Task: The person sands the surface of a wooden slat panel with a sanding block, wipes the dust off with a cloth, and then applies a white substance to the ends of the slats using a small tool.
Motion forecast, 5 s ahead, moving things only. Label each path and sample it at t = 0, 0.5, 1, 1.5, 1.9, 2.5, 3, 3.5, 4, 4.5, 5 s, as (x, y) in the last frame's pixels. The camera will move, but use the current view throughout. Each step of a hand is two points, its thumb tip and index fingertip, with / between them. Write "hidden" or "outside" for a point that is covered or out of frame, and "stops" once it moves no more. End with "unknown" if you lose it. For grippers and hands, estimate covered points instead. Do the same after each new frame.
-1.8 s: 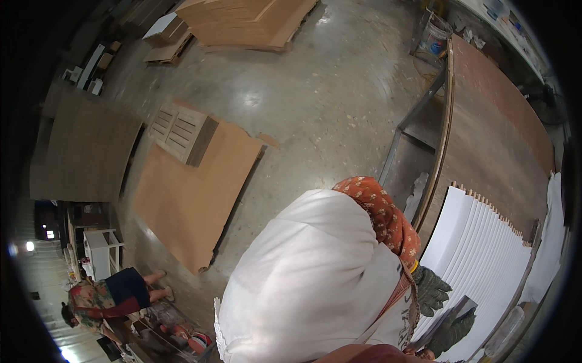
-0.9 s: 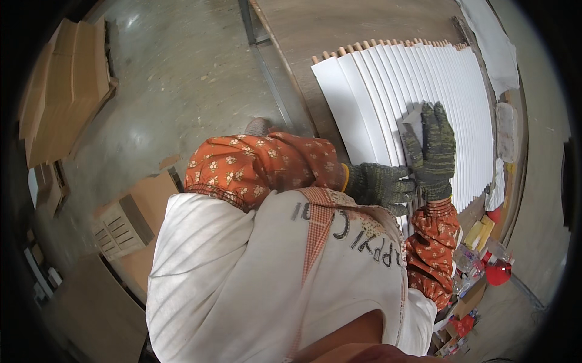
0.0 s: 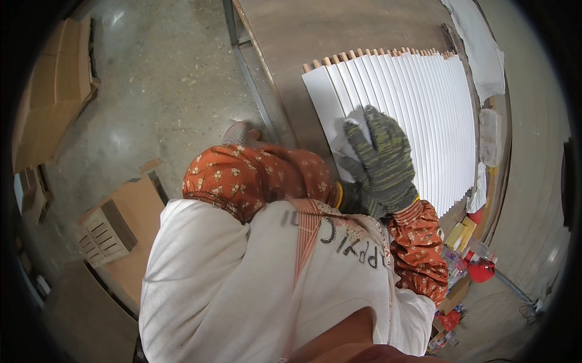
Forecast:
grey sanding block: (361, 136) (347, 147) (360, 127) (363, 95) (374, 93) (389, 94) (431, 172) (421, 140) (422, 121) (430, 145) (419, 123)
left hand: (376, 210)/(386, 210) (368, 207)/(379, 203) (362, 200)/(375, 194) (362, 197)/(376, 189) (361, 203)/(376, 194) (357, 202)/(373, 192) (367, 206)/(383, 201) (379, 73)/(388, 62) (378, 75)/(387, 67) (386, 66)/(393, 58) (392, 63)/(396, 63)
right hand: (346, 155)/(351, 121) (328, 136)/(334, 112) (335, 127)/(356, 85) (336, 96)/(355, 62) (355, 93)/(376, 73) (378, 105)/(389, 81) (425, 169)/(447, 160) (407, 140)/(424, 120) (403, 115)/(417, 95) (413, 145)/(437, 129) (400, 130)/(427, 112)

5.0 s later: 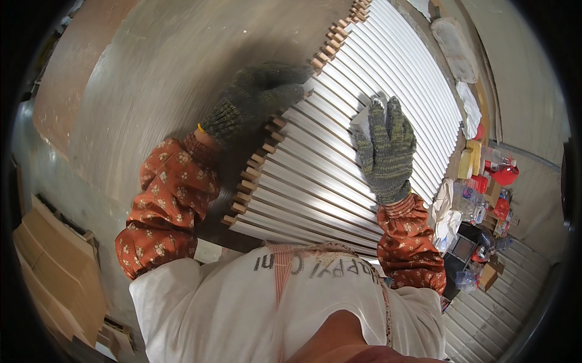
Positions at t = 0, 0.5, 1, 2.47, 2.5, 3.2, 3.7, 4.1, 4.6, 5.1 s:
grey sanding block: (369, 122) (319, 76) (397, 140) (378, 124) (381, 124) (421, 215) (428, 191) (423, 134) (438, 145) (358, 44)
left hand: (300, 93)/(305, 80) (289, 86)/(297, 67) (290, 81)/(299, 65) (334, 82)/(350, 63) (335, 82)/(349, 62) (316, 85)/(346, 79) (317, 56)/(314, 31) (320, 61)/(329, 45) (322, 55)/(329, 42) (310, 52)/(314, 45)
right hand: (354, 138)/(371, 108) (300, 98)/(317, 57) (390, 147)/(398, 133) (385, 131)/(392, 125) (387, 133)/(395, 126) (424, 208)/(426, 203) (440, 191)/(444, 186) (414, 126)/(424, 120) (423, 133)/(436, 121) (344, 53)/(362, 33)

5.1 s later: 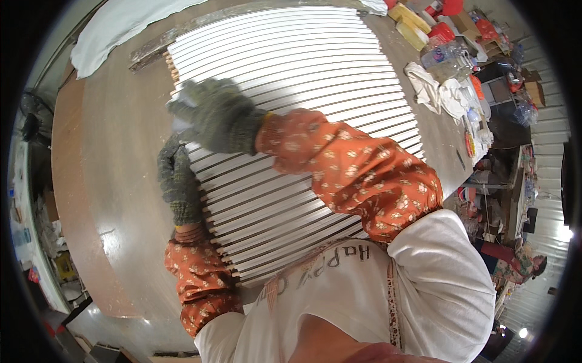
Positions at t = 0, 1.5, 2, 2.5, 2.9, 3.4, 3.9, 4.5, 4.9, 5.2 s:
grey sanding block: (187, 114) (406, 131) (393, 138) (391, 133) (337, 148) (407, 125) (365, 166) (373, 162) (373, 162) (363, 153)
left hand: (181, 151)/(181, 140) (284, 238)/(277, 180) (276, 235)/(274, 182) (285, 242)/(279, 180) (280, 240)/(269, 179) (280, 241)/(268, 180) (283, 237)/(257, 200) (281, 237)/(246, 220) (324, 217)/(312, 185) (378, 167)/(373, 132)
right hand: (187, 133)/(182, 105) (405, 127)/(416, 112) (380, 141)/(387, 131) (384, 139)/(390, 126) (338, 158)/(337, 146) (406, 127)/(413, 107) (369, 179)/(365, 161) (386, 177)/(403, 140) (377, 196)/(387, 151) (372, 186)/(381, 141)

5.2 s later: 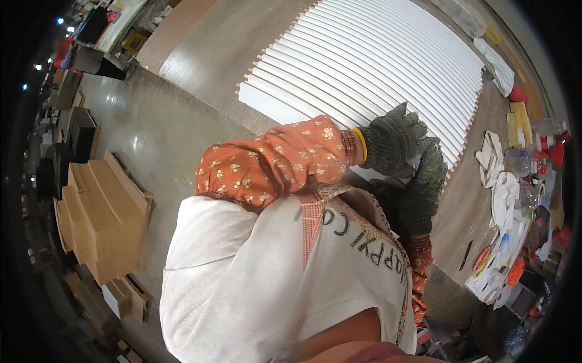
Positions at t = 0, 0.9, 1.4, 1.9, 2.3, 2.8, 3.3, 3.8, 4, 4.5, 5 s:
grey sanding block: (407, 141) (354, 104) (363, 123) (233, 42) (283, 21) (251, 18) stops
left hand: (408, 166)/(430, 135) (360, 106)/(347, 86) (362, 103)/(348, 105) (251, 42)/(220, 27) (291, 31)/outside (261, 22)/(247, 1) (252, 56)/(253, 40) (245, 57)/(244, 38) (252, 67)/(245, 44) (302, 136)/(308, 109) (302, 139)/(305, 111)
right hand: (387, 178)/(429, 149) (380, 183)/(420, 144) (379, 183)/(418, 145) (380, 186)/(418, 145) (380, 183)/(416, 149) (399, 191)/(440, 177) (428, 196)/(447, 194) (425, 191)/(442, 186) (431, 199)/(447, 195) (434, 215)/(445, 208) (438, 217)/(447, 209)

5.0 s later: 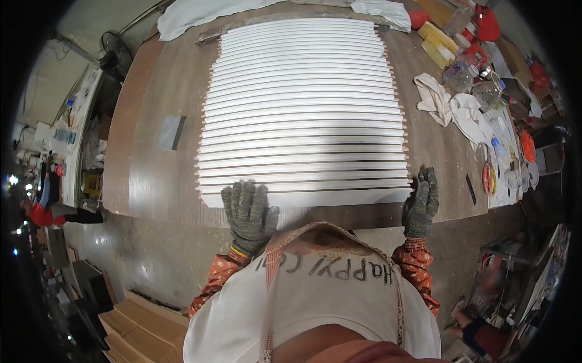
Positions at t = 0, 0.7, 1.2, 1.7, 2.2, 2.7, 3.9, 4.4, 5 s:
white wiping cloth: (471, 119) (471, 119) (487, 113) (418, 113) (303, 139) (282, 152) (281, 153) (225, 164) (178, 134)
left hand: (274, 208)/(261, 187) (273, 207)/(255, 187) (266, 207)/(242, 177) (278, 204)/(265, 156) (279, 201)/(259, 153) (281, 203)/(258, 153) (277, 149)/(275, 132) (221, 165)/(212, 164) (181, 131)/(169, 125)
right hand: (424, 183)/(427, 169) (462, 130)/(482, 115) (491, 117)/(498, 118) (427, 123)/(436, 101) (329, 160)/(327, 145) (329, 169)/(318, 157) (309, 196)/(317, 153) (331, 186)/(335, 143) (329, 187)/(335, 146)

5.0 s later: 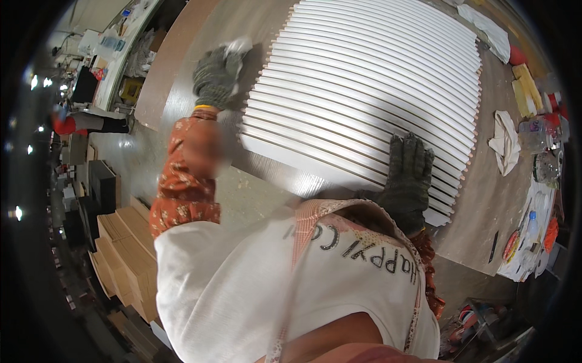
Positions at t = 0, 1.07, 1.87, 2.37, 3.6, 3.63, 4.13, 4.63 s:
grey sanding block: (231, 59) (231, 59) (231, 59) (231, 59) (242, 48) (243, 49) (243, 19) (478, 81)
white wiping cloth: (236, 59) (291, 21) outside outside (365, 78) stops
left hand: (240, 58)/(229, 48) (299, 22)/(294, 21) outside outside (245, 55)/(231, 37) (248, 58)/(233, 40) (269, 29)/(241, 5) (419, 59)/(424, 34)
right hand: (373, 174)/(398, 137) (414, 67)/(429, 55) (414, 67)/(429, 55) (414, 66)/(428, 55) (433, 85)/(444, 70) (433, 85)/(443, 70) (446, 62)/(456, 44) (461, 96)/(499, 85)

